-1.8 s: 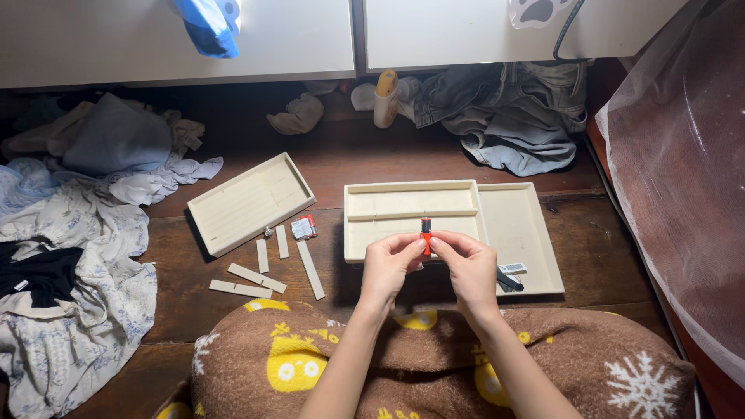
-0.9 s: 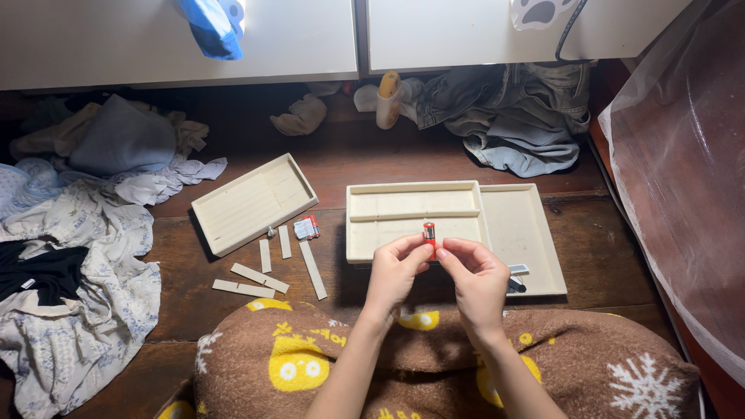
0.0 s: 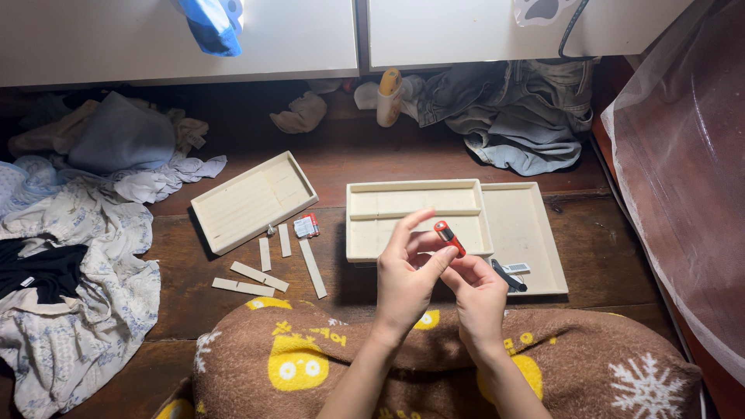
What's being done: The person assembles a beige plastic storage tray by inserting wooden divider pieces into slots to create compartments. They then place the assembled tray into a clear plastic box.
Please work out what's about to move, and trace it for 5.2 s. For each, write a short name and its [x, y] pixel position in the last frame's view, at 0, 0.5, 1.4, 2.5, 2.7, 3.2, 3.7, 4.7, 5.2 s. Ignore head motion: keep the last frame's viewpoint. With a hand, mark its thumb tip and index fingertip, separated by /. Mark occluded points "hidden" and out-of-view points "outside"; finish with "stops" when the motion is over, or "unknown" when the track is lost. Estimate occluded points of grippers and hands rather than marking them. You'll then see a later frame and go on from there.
red and black battery: [449, 239] [441, 236] [432, 228] [332, 252] [288, 254] [279, 262] [283, 268] stops
left hand: [451, 250]/[435, 212] [432, 243]/[424, 222] [423, 243]/[435, 242] [334, 267]/[331, 257] [287, 266]/[289, 260] [282, 272]/[278, 272] [284, 275]/[280, 275] [333, 241]/[335, 238] [405, 243]/[407, 238]
right hand: [444, 268]/[446, 261] [441, 274]/[444, 265] [453, 269]/[454, 258] [346, 265]/[341, 253] [295, 267]/[292, 256] [279, 265]/[280, 260] [285, 270]/[288, 265] [338, 262]/[338, 253] [445, 252]/[443, 242]

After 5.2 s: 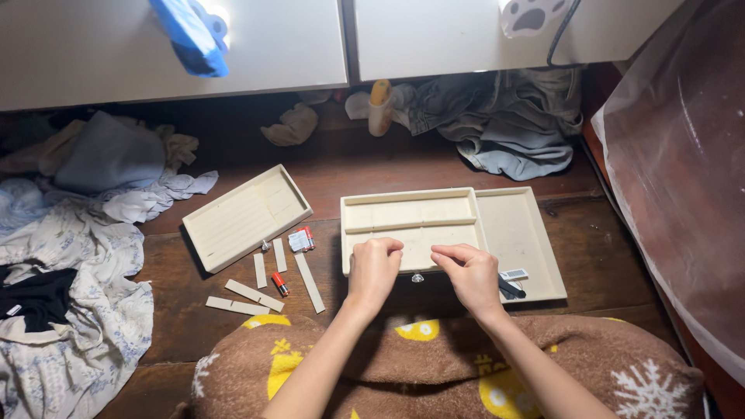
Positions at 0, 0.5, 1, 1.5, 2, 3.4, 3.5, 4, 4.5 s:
left hand: [398, 249]/[400, 244] [368, 232]/[372, 227] [349, 231]/[349, 221] [351, 228]/[349, 224] [352, 228]/[350, 222] [355, 225]/[354, 224] stops
right hand: [437, 256]/[435, 246] [449, 224]/[448, 217] [465, 219]/[464, 210] [465, 220]/[465, 214] [465, 219]/[467, 213] [462, 218]/[460, 212] stops

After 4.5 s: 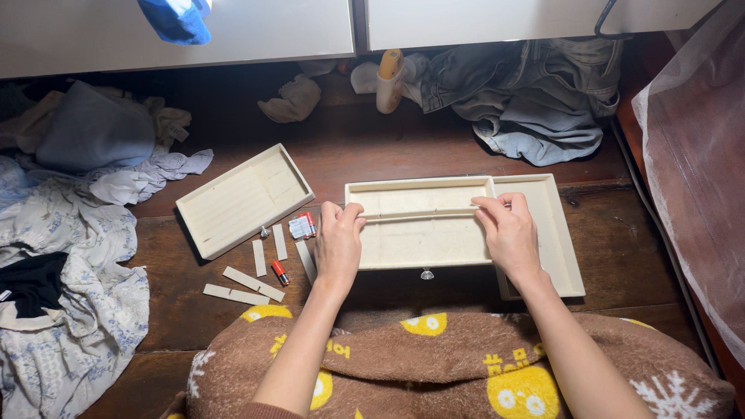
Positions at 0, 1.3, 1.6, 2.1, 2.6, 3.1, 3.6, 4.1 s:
long beige divider strip with two notches: [419, 213] [419, 222] [425, 224] [448, 277] [460, 285] [470, 288] [469, 297] [440, 302]
left hand: [364, 219]/[359, 213] [363, 228]/[355, 225] [360, 231]/[357, 224] [346, 277]/[342, 261] [330, 296]/[341, 276] [336, 306]/[336, 288] [349, 317]/[346, 295] [356, 343]/[350, 305]
right hand: [479, 214]/[476, 203] [482, 220]/[483, 214] [497, 223]/[496, 216] [542, 280]/[554, 259] [596, 285]/[590, 265] [613, 295]/[613, 279] [587, 299]/[596, 286] [516, 319]/[510, 304]

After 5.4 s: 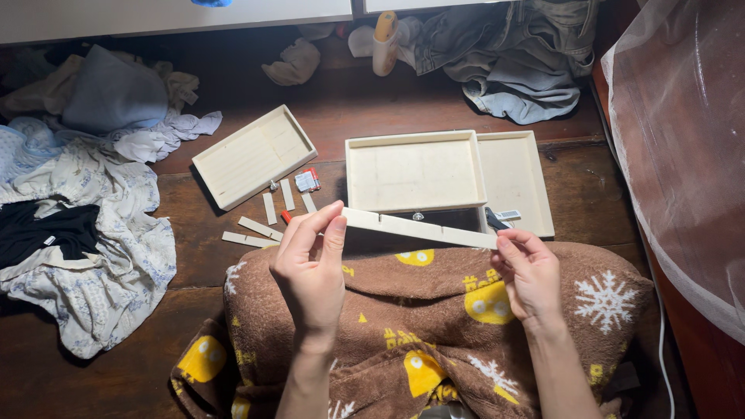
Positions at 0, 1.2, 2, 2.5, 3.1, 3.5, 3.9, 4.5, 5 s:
long beige divider strip with two notches: [421, 229] [438, 229] [509, 207] [477, 245] [467, 239] [416, 215] [325, 203] [324, 198] [322, 196]
left hand: [342, 218]/[339, 203] [353, 238]/[344, 217] [451, 300]/[452, 290] [462, 299]/[473, 285] [449, 291]/[464, 277] [420, 271]/[420, 249] [346, 244]/[344, 229] [332, 233]/[334, 226] [329, 233]/[329, 226]
right hand: [502, 241]/[501, 235] [535, 240]/[537, 226] [524, 193]/[523, 173] [486, 231]/[489, 210] [481, 235]/[481, 221] [431, 236]/[427, 222] [358, 250]/[353, 240] [339, 248]/[341, 232] [330, 243]/[337, 227]

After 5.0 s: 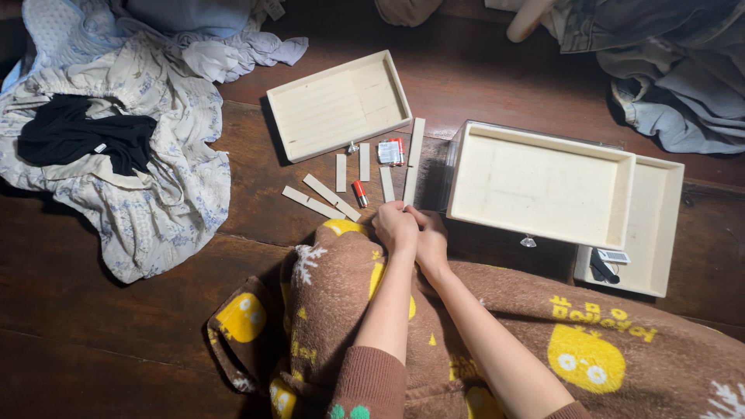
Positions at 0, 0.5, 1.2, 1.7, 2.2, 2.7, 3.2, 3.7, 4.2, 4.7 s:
long beige divider strip with two notches: [412, 173] [445, 177] stops
beige drawer tray with crystal knob: [541, 186] [541, 186] [531, 187] [566, 177] [603, 194] [593, 205] [605, 223] [612, 233] [605, 252] [627, 272]
left hand: [403, 213]/[403, 205] [405, 197]/[406, 191] [448, 183]/[439, 177] [458, 182]/[456, 164] [461, 210]/[456, 194] [492, 214]/[482, 189] [486, 229]/[478, 203] [475, 233]/[461, 207] [466, 249]/[461, 219] [482, 260]/[479, 234]
right hand: [401, 224]/[410, 208] [448, 242]/[444, 231] [610, 225]/[608, 217] [655, 228]/[655, 215] [735, 249]/[739, 229] [649, 268]/[648, 254] [661, 279]/[674, 261] [715, 290]/[732, 270] [716, 301]/[729, 280] [675, 297]/[712, 271]

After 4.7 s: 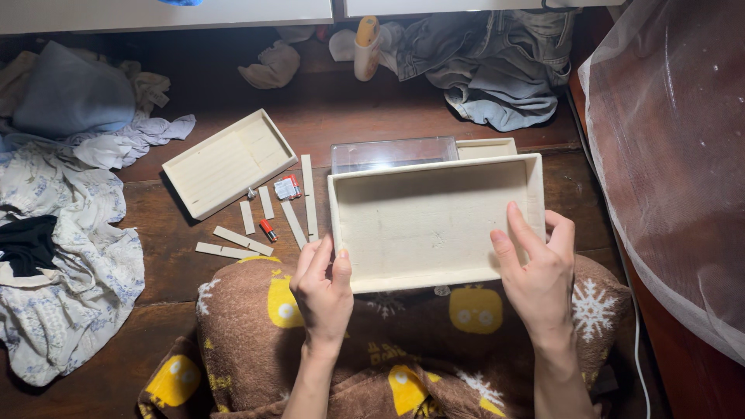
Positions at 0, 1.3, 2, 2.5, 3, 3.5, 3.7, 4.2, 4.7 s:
beige drawer tray with crystal knob: [436, 223] [444, 235] [443, 247] [462, 303] [452, 309] [436, 195] [429, 200] [414, 189] [412, 201]
left hand: [343, 249]/[336, 229] [331, 267]/[325, 239] [328, 273]/[318, 243] [325, 342]/[314, 301] [330, 333]/[317, 301] [327, 229]/[318, 203] [310, 216]/[320, 189] [324, 211]/[324, 197] [326, 228]/[322, 211]
right hand: [494, 235]/[512, 207] [513, 265]/[513, 248] [514, 280]/[515, 260] [561, 332]/[554, 312] [539, 343]/[534, 321] [527, 207]/[515, 205] [559, 203]/[523, 190] [512, 226]/[512, 192] [501, 226]/[504, 196]

